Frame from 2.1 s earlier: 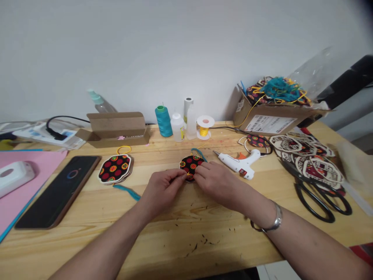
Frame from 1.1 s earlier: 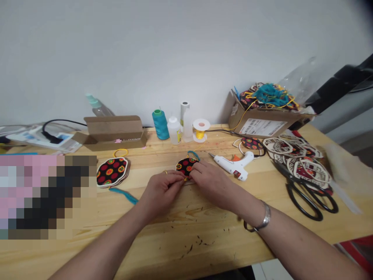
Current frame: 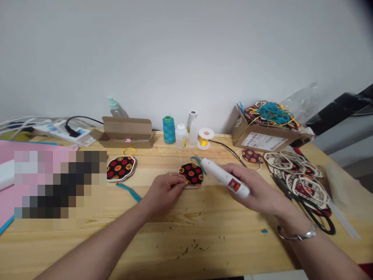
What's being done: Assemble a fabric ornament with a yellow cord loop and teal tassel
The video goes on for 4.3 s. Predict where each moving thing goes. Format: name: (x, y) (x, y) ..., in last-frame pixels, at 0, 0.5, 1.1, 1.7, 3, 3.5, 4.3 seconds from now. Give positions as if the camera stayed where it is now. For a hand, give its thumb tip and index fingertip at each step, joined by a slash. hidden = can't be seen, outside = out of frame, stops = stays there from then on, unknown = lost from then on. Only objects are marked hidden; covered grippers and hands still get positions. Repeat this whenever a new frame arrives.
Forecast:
white hot glue gun: (226, 178) (220, 186) (217, 193) stops
right hand: (232, 188)/(218, 173) (215, 197)/(224, 191) (211, 202)/(223, 197) (209, 200)/(222, 196) (209, 202)/(222, 199) (209, 201)/(221, 198) (211, 201)/(221, 197)

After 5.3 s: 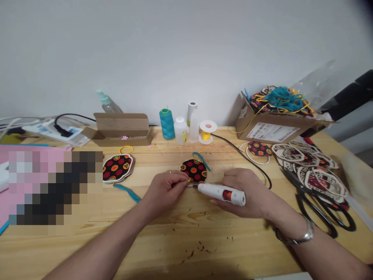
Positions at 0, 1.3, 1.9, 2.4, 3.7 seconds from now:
white hot glue gun: (221, 194) (221, 192) (230, 186) (222, 192) (226, 176)
right hand: (214, 201)/(227, 196) (213, 199)/(227, 196) (220, 195)/(235, 193) (214, 200)/(228, 196) (221, 182)/(229, 177)

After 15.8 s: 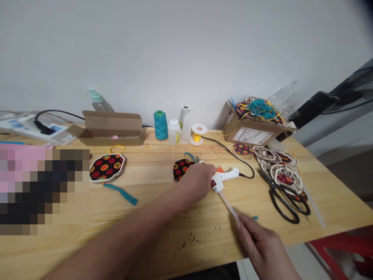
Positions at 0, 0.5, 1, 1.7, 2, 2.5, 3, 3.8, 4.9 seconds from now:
white hot glue gun: (221, 177) (220, 177) (210, 175) (225, 151) (272, 120) (226, 154) (219, 168) (215, 175) (214, 175)
short yellow cord: hidden hidden (194, 143) (153, 196) (154, 203) (156, 203) (161, 196) (161, 202) (162, 201)
long translucent glue stick: (235, 218) (235, 223) (237, 234) (248, 222) (360, 148) (300, 169) (276, 180) (280, 198) (276, 196)
left hand: (214, 175)/(213, 184) (214, 174)/(217, 176) (200, 157)/(204, 166) (173, 160)/(175, 163) (177, 164)/(178, 170) (179, 165)/(181, 173) (179, 164)/(181, 170) (181, 166)/(183, 170) (182, 168)/(185, 172)
right hand: (237, 224)/(227, 209) (234, 222)/(226, 219) (233, 182)/(217, 167) (234, 165)/(223, 158) (265, 135)/(259, 123) (221, 161)/(214, 160) (208, 176)/(209, 177) (205, 181)/(215, 184) (204, 180)/(215, 183)

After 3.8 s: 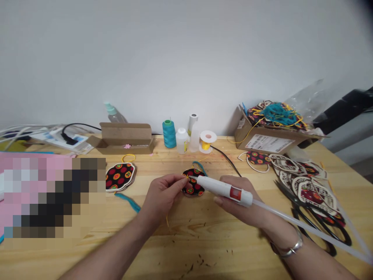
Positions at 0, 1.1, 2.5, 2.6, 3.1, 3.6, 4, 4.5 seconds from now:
white hot glue gun: (226, 191) (225, 190) (229, 162) (224, 164) (220, 166) (205, 176) (195, 182) (191, 185)
short yellow cord: (168, 218) (169, 217) (189, 198) (190, 201) (189, 198) (185, 196) stops
long translucent glue stick: (309, 229) (303, 226) (318, 175) (315, 175) (306, 186) (280, 221) (262, 246) (251, 252)
left hand: (189, 179)/(191, 183) (190, 180)/(193, 185) (190, 200)/(193, 203) (190, 204)/(194, 207) (187, 207)/(192, 202) (181, 202)/(187, 198) stops
right hand: (214, 197)/(226, 201) (214, 196)/(226, 200) (219, 170)/(214, 169) (215, 172)/(210, 171) (210, 174)/(204, 167) unknown

